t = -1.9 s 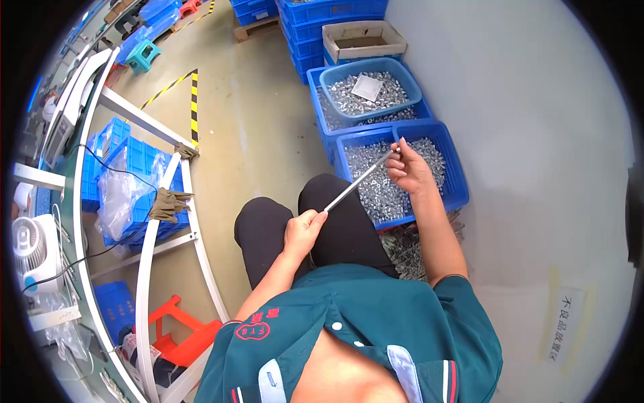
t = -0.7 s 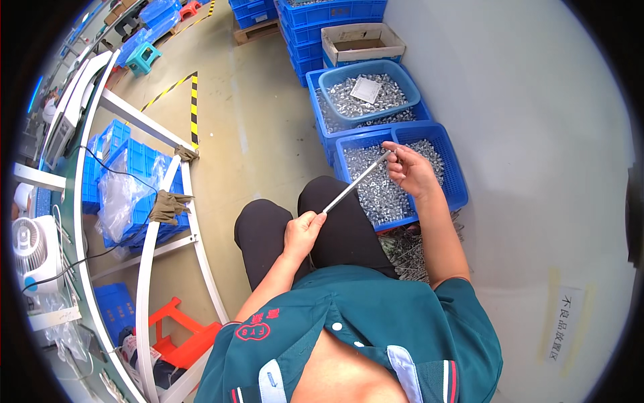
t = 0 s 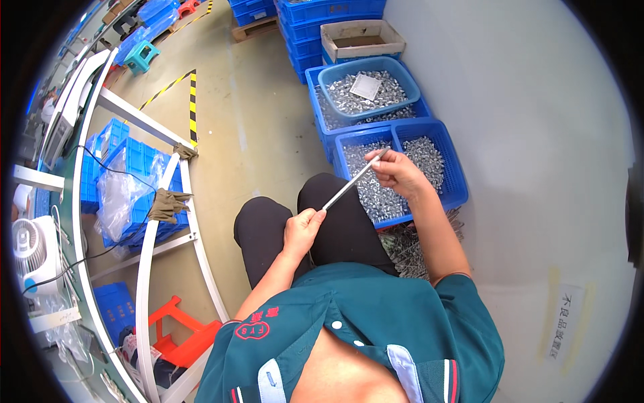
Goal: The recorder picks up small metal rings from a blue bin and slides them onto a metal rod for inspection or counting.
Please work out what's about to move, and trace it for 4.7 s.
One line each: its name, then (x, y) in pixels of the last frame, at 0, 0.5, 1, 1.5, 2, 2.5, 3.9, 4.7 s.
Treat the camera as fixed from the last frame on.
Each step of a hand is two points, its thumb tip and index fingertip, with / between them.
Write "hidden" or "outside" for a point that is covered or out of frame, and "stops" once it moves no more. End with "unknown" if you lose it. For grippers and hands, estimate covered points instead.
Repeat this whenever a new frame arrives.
metal rod: (354, 180) (356, 181) (358, 183) (357, 181) (359, 181) (355, 182) (348, 170) (345, 169)
right hand: (375, 165)/(369, 158) (404, 147)/(400, 140) (397, 144)/(391, 135) (401, 144)/(391, 134) (396, 137)/(381, 127) (393, 146)/(374, 142) (372, 193)/(375, 177) (364, 190)/(368, 187)

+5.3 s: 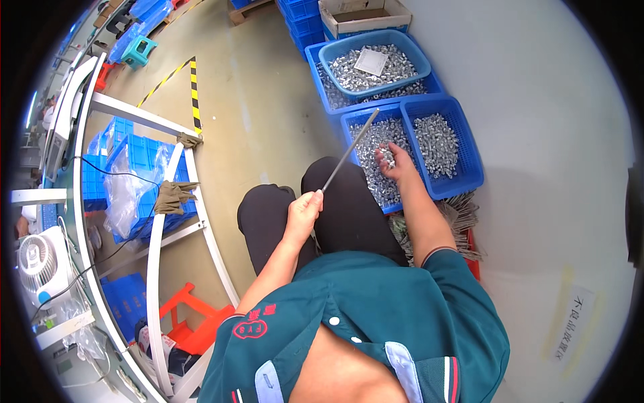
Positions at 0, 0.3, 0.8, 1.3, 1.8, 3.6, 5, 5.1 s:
metal rod: (349, 150) (349, 152) (358, 163) (350, 158) (357, 165) stops
handful of small metal rings: (387, 157) (391, 152) (399, 147) (398, 155) (403, 145) stops
right hand: (388, 142)/(380, 145) (393, 136)/(384, 141) (399, 124)/(388, 125) (390, 137)/(385, 139) (401, 130)/(388, 128) (394, 125)/(384, 127) (401, 125)/(389, 125) (402, 126)/(389, 125)

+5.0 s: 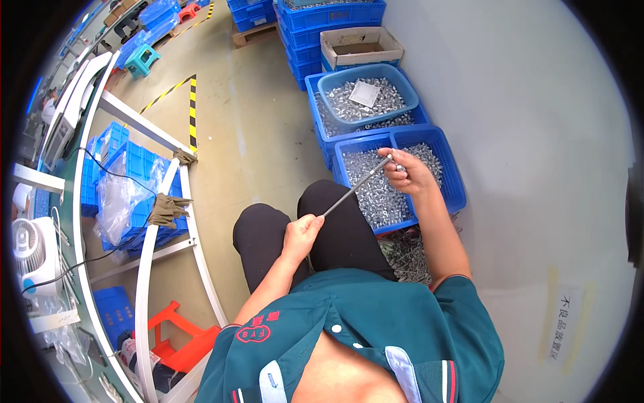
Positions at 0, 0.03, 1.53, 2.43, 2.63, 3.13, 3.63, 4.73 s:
metal rod: (355, 187) (356, 187) (368, 163) (352, 188) (352, 188) (354, 181) stops
handful of small metal rings: (399, 168) (399, 169) hidden (393, 179) (394, 177) (391, 180) (389, 183) (379, 189)
left hand: (320, 217)/(311, 232) (321, 217)/(312, 232) (336, 196)/(327, 216) (318, 219)/(305, 236) (318, 219)/(306, 235) (322, 214)/(310, 231) stops
right hand: (393, 151)/(383, 152) (395, 152)/(383, 152) (349, 190)/(340, 188) (390, 159)/(380, 158) (388, 158)/(379, 155) (363, 176)/(360, 176) (383, 166)/(371, 168) (373, 170)/(363, 173)

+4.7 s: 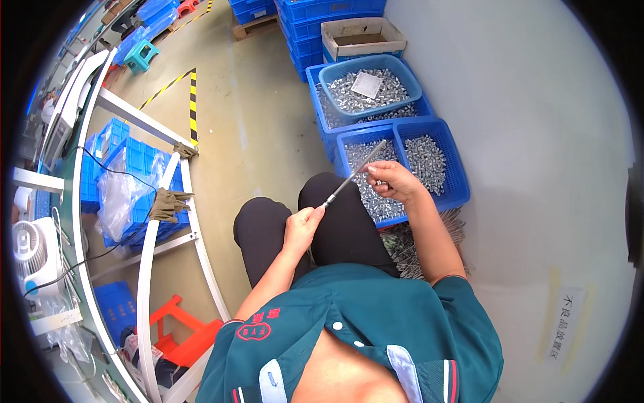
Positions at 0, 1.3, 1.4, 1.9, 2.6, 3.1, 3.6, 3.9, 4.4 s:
handful of small metal rings: (381, 182) (400, 167) (402, 168) (397, 166) (400, 165) (403, 163) (404, 165) hidden hidden
right hand: (375, 163)/(365, 165) (397, 145)/(385, 145) (398, 145)/(388, 145) (397, 141)/(390, 145) (384, 147)/(388, 149) (399, 143)/(386, 146) (394, 141)/(389, 149) stops

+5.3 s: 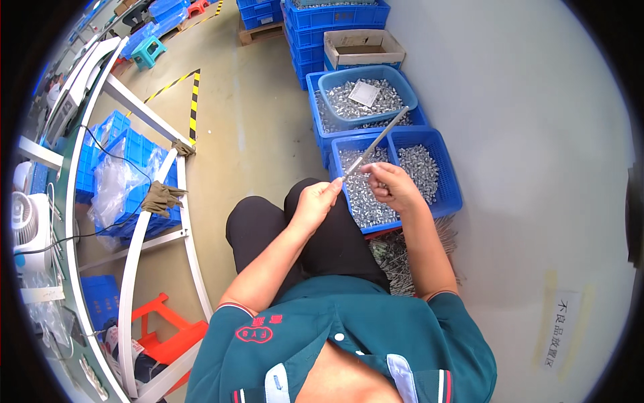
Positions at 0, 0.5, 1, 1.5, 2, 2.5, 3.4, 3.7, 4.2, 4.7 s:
metal rod: (374, 144) (360, 127) (353, 141) (358, 144) (365, 144) (365, 149) (383, 132) (371, 126) (359, 142) (360, 155)
handful of small metal rings: hidden (381, 190) (391, 177) (406, 167) (410, 165) (410, 154) (389, 168) (390, 173) (399, 167) (403, 172)
left hand: (339, 179)/(332, 202) (317, 153)/(301, 172) (308, 164)/(291, 181) (314, 161)/(299, 176) (319, 162)/(307, 176) (318, 167)/(304, 180) (343, 151)/(335, 162) (329, 148)/(316, 161) (314, 159)/(306, 166) (315, 165)/(306, 173)
right hand: (376, 166)/(367, 171) (379, 178)/(371, 178) (393, 160)/(384, 163) (411, 147)/(402, 151) (416, 143)/(404, 143) (420, 129)/(407, 126) (389, 150)/(377, 154) (387, 157)/(380, 156) (401, 152)/(391, 150) (406, 157)/(399, 155)

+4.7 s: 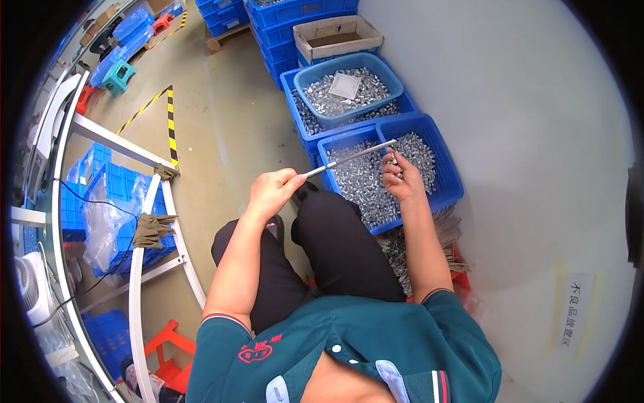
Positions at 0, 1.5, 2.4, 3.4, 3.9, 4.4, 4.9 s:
metal rod: (349, 158) (353, 147) (351, 152) (353, 150) (357, 140) (353, 142) (354, 158)
handful of small metal rings: (396, 168) (397, 154) (404, 155) (408, 153) (400, 157) (393, 161) (402, 158)
left hand: (302, 178)/(294, 187) (305, 171)/(296, 182) (302, 175)/(293, 186) (303, 173)/(294, 184) (312, 166)/(301, 181) (307, 166)/(296, 182) (306, 177)/(297, 187)
right hand: (398, 152)/(391, 151) (397, 135)/(384, 134) (401, 131)/(395, 129) (405, 131)/(393, 127) (353, 151)/(347, 150) (392, 146)/(382, 146) (404, 135)/(396, 137)

